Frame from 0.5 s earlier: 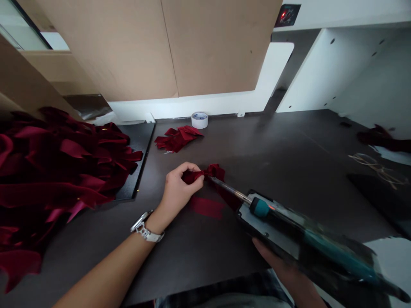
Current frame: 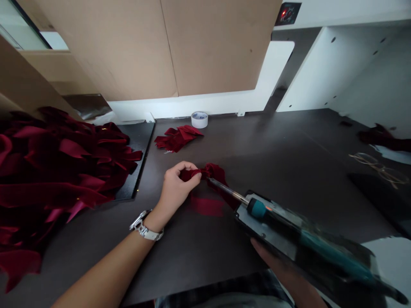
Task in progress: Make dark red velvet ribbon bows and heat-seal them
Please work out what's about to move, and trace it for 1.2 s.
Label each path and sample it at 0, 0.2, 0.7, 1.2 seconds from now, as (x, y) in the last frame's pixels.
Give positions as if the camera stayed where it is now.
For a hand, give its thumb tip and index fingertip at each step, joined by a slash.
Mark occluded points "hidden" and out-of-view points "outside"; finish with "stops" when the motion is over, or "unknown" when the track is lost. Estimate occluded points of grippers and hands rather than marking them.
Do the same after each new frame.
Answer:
dark red velvet ribbon bow: (208, 181) (208, 181) (197, 164) (229, 194)
teal and black soldering iron tool: hidden hidden (330, 226) (321, 136)
left hand: (199, 174)/(197, 174) (200, 175)/(198, 174) (195, 176)/(196, 173) (229, 221)/(227, 219)

